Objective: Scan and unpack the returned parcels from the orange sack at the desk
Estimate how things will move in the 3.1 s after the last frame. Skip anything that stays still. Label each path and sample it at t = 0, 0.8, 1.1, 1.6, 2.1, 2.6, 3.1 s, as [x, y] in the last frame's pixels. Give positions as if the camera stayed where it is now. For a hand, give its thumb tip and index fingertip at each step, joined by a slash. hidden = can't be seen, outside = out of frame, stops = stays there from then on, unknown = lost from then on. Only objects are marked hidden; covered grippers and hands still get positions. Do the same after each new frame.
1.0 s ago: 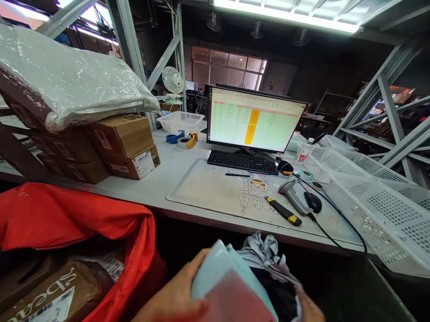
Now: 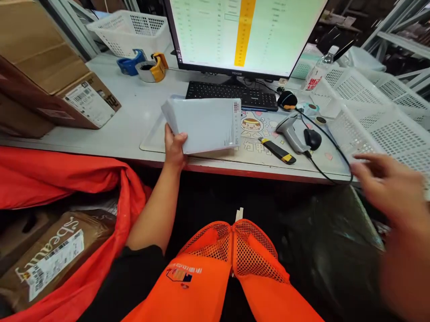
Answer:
pale blue product box: [203, 124] [209, 131] stops
grey barcode scanner: [292, 132] [280, 109] [276, 109] [283, 110] stops
left hand: [184, 133]/[178, 123] [190, 136]/[184, 128] stops
right hand: [351, 167]/[351, 158] [278, 132]/[276, 126] [271, 124]/[275, 123] [264, 104]/[263, 101] [249, 105]/[248, 102] [254, 109]/[252, 106] [239, 104]/[244, 105]

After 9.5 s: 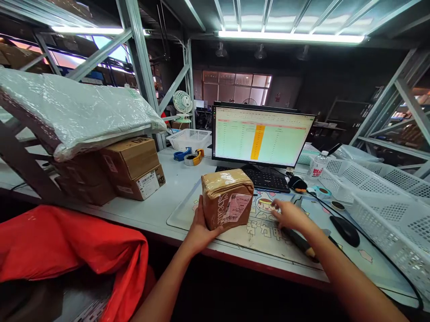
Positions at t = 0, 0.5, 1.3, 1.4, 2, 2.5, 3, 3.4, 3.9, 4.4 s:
taped brown cardboard box with label: [227, 199] [234, 205] [236, 209] [237, 210] [236, 204] [240, 213] [236, 208] [230, 214] [222, 211] [226, 215]
black and yellow utility knife: [300, 242] [292, 221] [290, 212] [293, 215] [301, 239] [274, 217] [269, 230] [269, 221] [266, 202] [294, 227]
left hand: [222, 226]/[201, 194] [224, 214]/[208, 179] [229, 225]/[222, 206] [228, 224]/[222, 206] [225, 220]/[211, 193] [230, 226]/[238, 193] [226, 220]/[230, 188] [225, 237]/[215, 194] [205, 232]/[195, 195] [206, 235]/[207, 201]
right hand: [273, 210]/[272, 206] [288, 211]/[280, 206] [272, 194]/[275, 202] [275, 197]/[278, 206] [284, 224]/[285, 228] [271, 220]/[263, 196] [273, 242]/[262, 215] [270, 223]/[246, 207] [275, 210]/[261, 202] [266, 198]/[262, 191]

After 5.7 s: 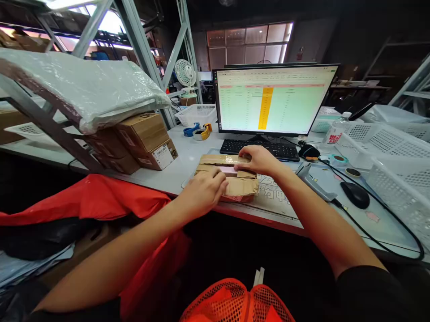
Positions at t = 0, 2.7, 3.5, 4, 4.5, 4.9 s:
grey barcode scanner: [313, 182] [313, 182] [291, 190] [299, 164] [308, 173] [308, 173]
pink product box: [227, 170] hidden [241, 166] [241, 168] stops
right hand: [234, 167]/[239, 160] [382, 227]/[377, 216] [298, 202]/[302, 201] [303, 176]/[308, 174] [283, 159]/[283, 153] [269, 157]/[271, 153]

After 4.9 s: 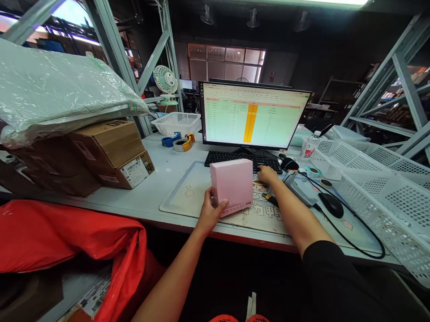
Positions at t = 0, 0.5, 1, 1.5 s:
pink product box: [232, 186] [248, 198] [350, 211] [303, 214]
left hand: [227, 199]/[217, 188] [221, 205]/[226, 191] [261, 227]/[255, 200] [265, 224]/[251, 197]
right hand: [256, 171]/[257, 166] [262, 204]/[259, 190] [381, 233]/[354, 215] [311, 241]/[318, 220]

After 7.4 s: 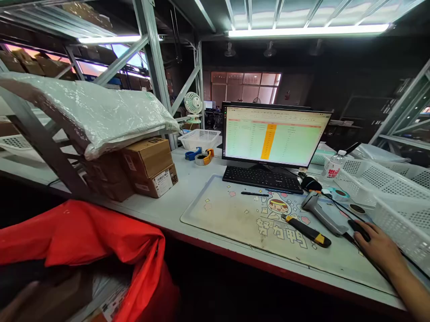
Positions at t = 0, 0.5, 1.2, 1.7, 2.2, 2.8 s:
grey barcode scanner: [324, 214] [324, 214] [324, 214] [318, 203] [333, 236] [320, 226]
black plastic mailer with white label: [20, 276] [159, 214] [239, 179] [266, 221] [266, 221] [247, 221]
right hand: [354, 228]/[353, 219] [353, 229]/[350, 218] [336, 217]/[337, 209] [317, 212]/[322, 209] [346, 258]/[350, 257] [332, 246]/[322, 239]

